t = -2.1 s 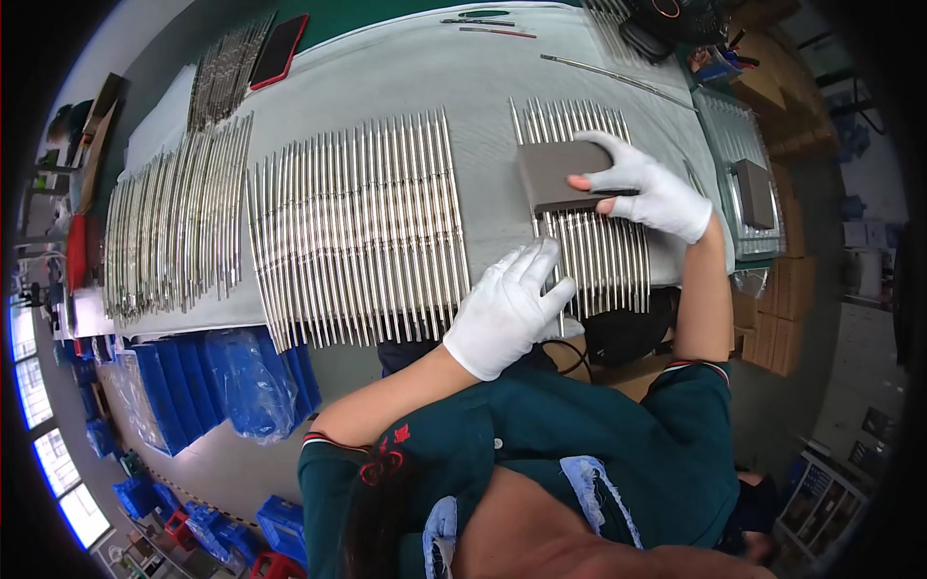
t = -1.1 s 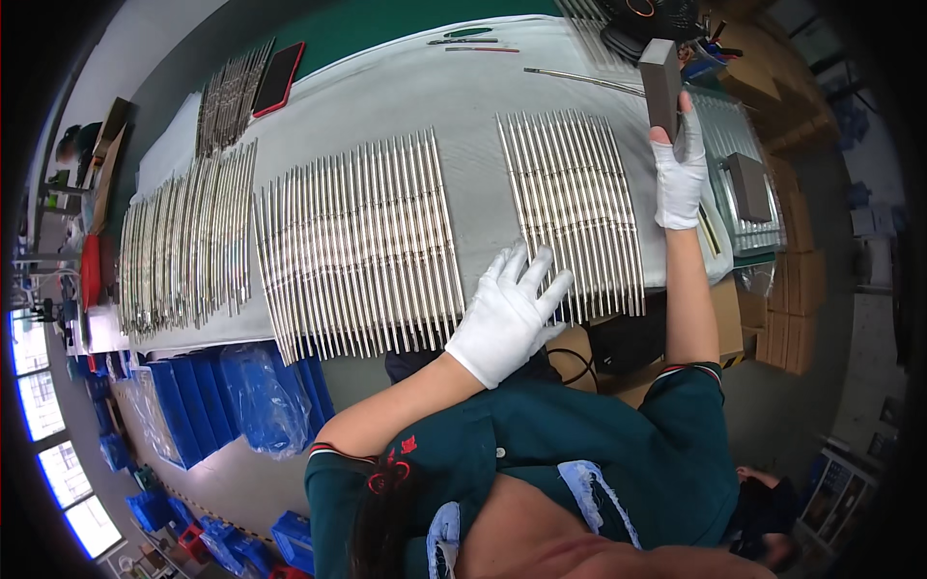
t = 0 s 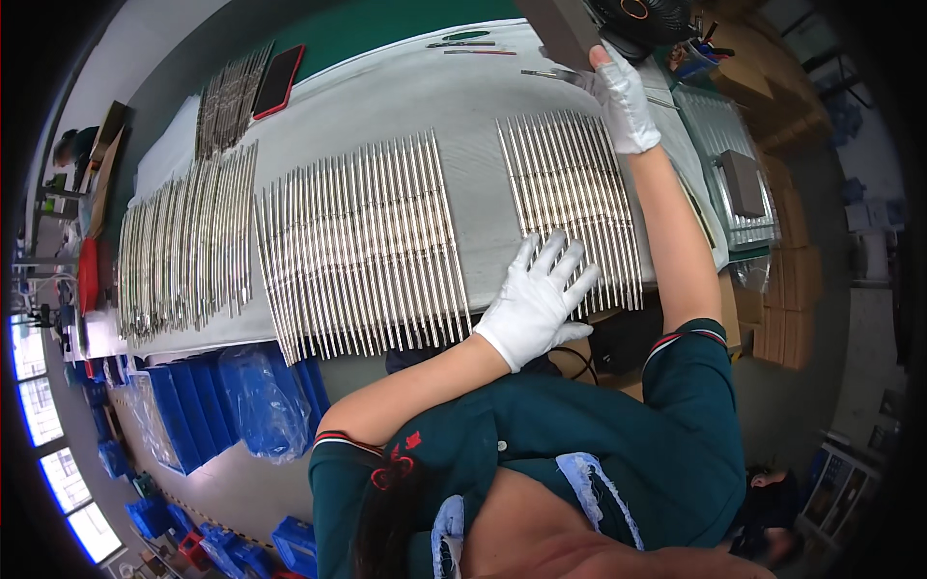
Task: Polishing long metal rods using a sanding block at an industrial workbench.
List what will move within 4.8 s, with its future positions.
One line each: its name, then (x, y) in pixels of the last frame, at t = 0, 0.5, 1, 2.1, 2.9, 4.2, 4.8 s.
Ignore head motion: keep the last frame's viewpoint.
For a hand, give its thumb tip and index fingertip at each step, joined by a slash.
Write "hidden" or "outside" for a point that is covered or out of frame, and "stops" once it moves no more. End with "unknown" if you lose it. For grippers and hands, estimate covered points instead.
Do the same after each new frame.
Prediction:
grey sanding block: (562, 29) (630, 39) (678, 49) (609, 61) (598, 64) stops
wide row of metal rods: (361, 249) (361, 249) (361, 249) (361, 249) (361, 249) (343, 252) (322, 259)
row of metal rods: (571, 211) (576, 211) (573, 206) (520, 205) stops
left hand: (586, 326)/(592, 265) (625, 335)/(633, 264) (644, 305)/(643, 246) (531, 356)/(523, 269) (515, 353)/(504, 269) (444, 345)/(401, 258) (504, 359)/(482, 267)
right hand: (588, 48)/(563, 35) (653, 74)/(627, 54) (709, 83)/(674, 48) (614, 89)/(624, 63) (603, 92)/(612, 65) stops

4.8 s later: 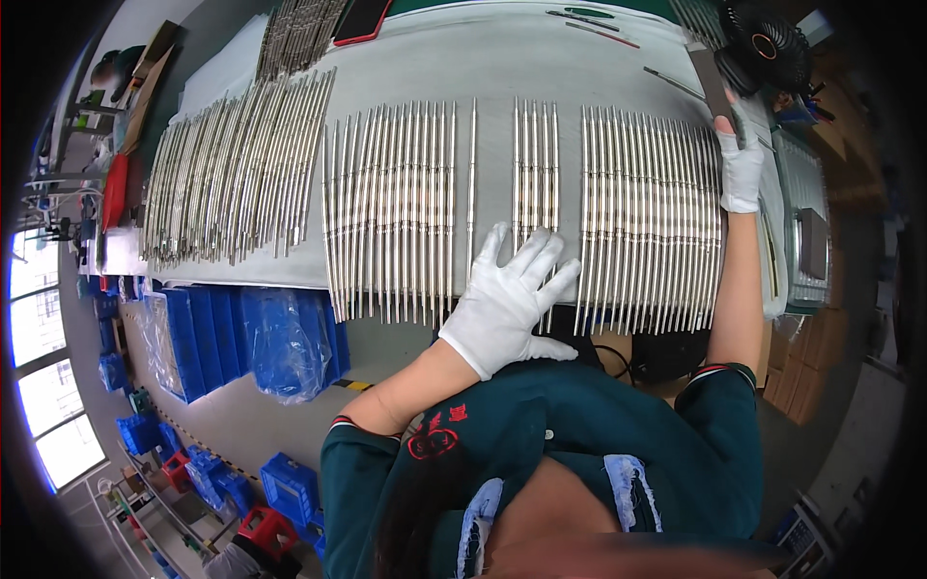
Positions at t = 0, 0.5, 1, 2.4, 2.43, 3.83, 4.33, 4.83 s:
wide row of metal rods: (397, 211) (415, 209) (394, 208) (375, 216) (375, 216) (381, 210) (357, 206) (382, 201)
left hand: (570, 356)/(572, 258) (538, 348)/(528, 253) (483, 317)/(446, 225) (524, 349)/(513, 253) (511, 342)/(493, 246) (474, 334)/(439, 244) (436, 314)/(379, 232) (458, 332)/(418, 239)
right hand: (715, 115)/(723, 93) (710, 115)/(719, 92) (707, 115)/(716, 93) (713, 116)/(720, 97) (713, 116)/(719, 96) (724, 121)/(727, 110) stops

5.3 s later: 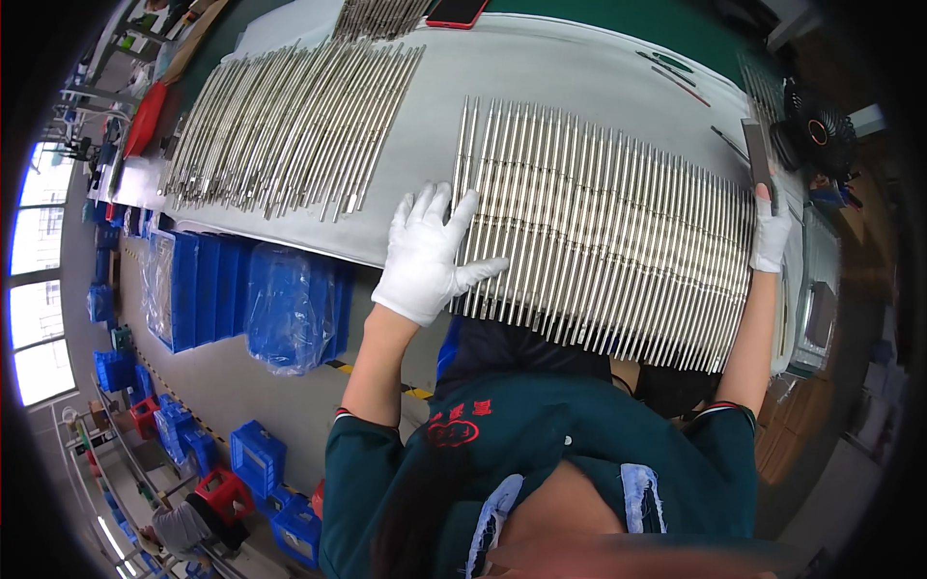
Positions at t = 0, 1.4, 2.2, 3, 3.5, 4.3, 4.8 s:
grey sanding block: (758, 156) (753, 153) (749, 150) (746, 151) (710, 207) (685, 228) (738, 234)
left hand: (503, 266)/(468, 188) (583, 363)/(611, 281) (629, 380)/(670, 324) (641, 347)/(673, 308) (636, 361)/(668, 331) (646, 389)/(655, 349) (649, 389)/(658, 348)
right hand: (757, 184)/(764, 167) (750, 179)/(762, 160) (747, 176)/(758, 158) (740, 177)/(754, 155) (718, 252)/(720, 210) (703, 268)/(693, 240) (729, 273)/(723, 237)

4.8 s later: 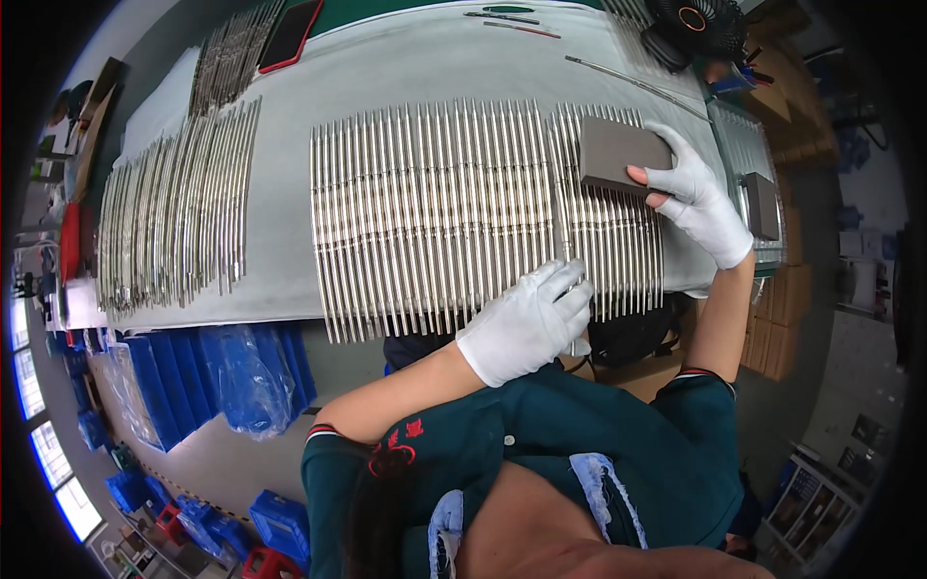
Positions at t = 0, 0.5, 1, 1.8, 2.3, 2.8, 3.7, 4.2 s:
grey sanding block: (623, 156) (554, 219) (630, 183) (639, 104) (650, 103) (647, 107) (476, 146) (444, 143)
row of metal rods: (488, 216) (489, 215) (491, 216) (490, 215) (492, 214) (483, 212) (469, 209) (468, 207)
left hand: (580, 350)/(576, 305) (576, 347)/(572, 307) (581, 350)/(578, 305) (572, 348)/(585, 298) (583, 330)/(603, 284) (508, 309)/(493, 226) (401, 247)/(336, 200) (403, 246)/(340, 200)
right hand: (629, 201)/(605, 166) (607, 255)/(577, 239) (635, 230)/(616, 200) (646, 152)/(655, 109) (646, 143)/(668, 109) (646, 143)/(664, 110) (507, 177)/(466, 152) (488, 173)/(448, 153)

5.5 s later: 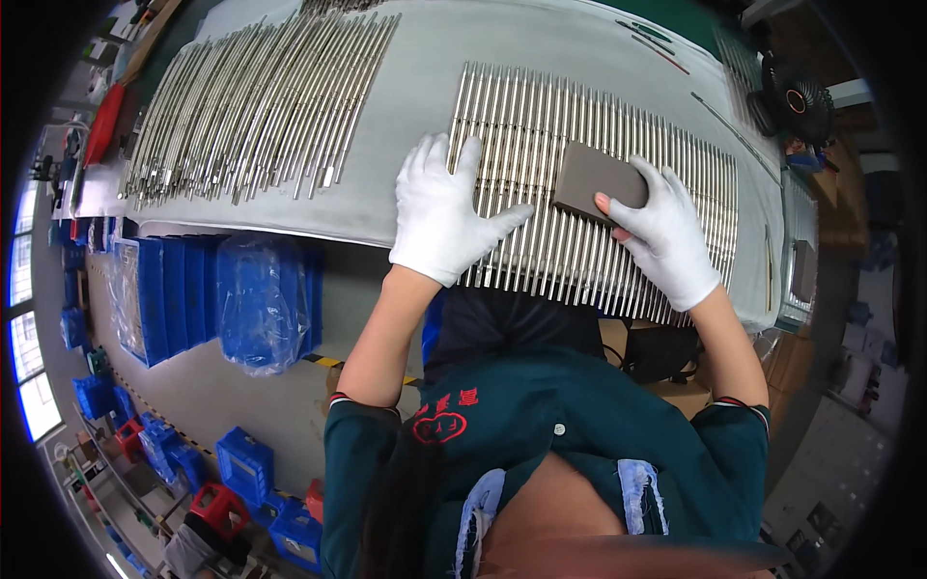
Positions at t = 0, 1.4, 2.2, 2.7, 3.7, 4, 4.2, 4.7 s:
grey sanding block: (598, 184) (668, 213) (545, 164) (488, 154) (741, 244) (693, 219) (702, 228) (648, 151)
left hand: (520, 208)/(469, 138) (515, 211)/(454, 129) (507, 207)/(445, 126) (498, 216)/(433, 118) (486, 210)/(443, 131) (490, 210)/(442, 134) stops
right hand: (616, 228)/(592, 193) (674, 254)/(660, 220) (581, 209)/(554, 179) (529, 194)/(497, 168) (737, 279)/(742, 248) (705, 264)/(698, 235) (703, 265)/(698, 235) (660, 202)/(665, 154)

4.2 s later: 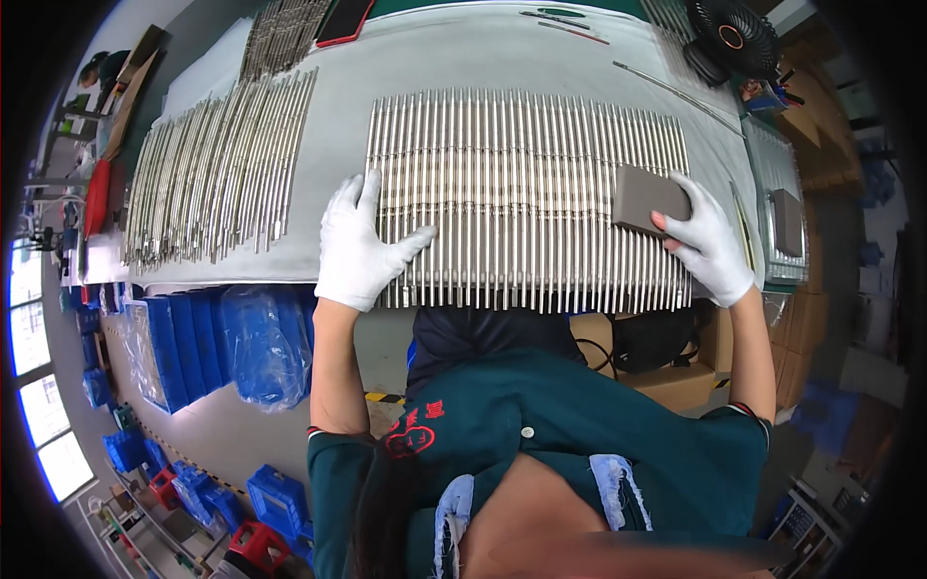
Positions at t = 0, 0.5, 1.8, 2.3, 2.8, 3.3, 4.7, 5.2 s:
grey sanding block: (650, 201) (566, 137) hidden hidden hidden (592, 93) (485, 136) (484, 139)
left hand: (425, 231)/(367, 170) (428, 227)/(370, 170) (327, 224)/(312, 191) (307, 191)/(301, 170) (459, 291)/(442, 210) (434, 255)/(410, 187) (442, 253)/(425, 191) (441, 258)/(429, 195)
right hand: (663, 240)/(644, 211) (592, 185)/(582, 135) unknown

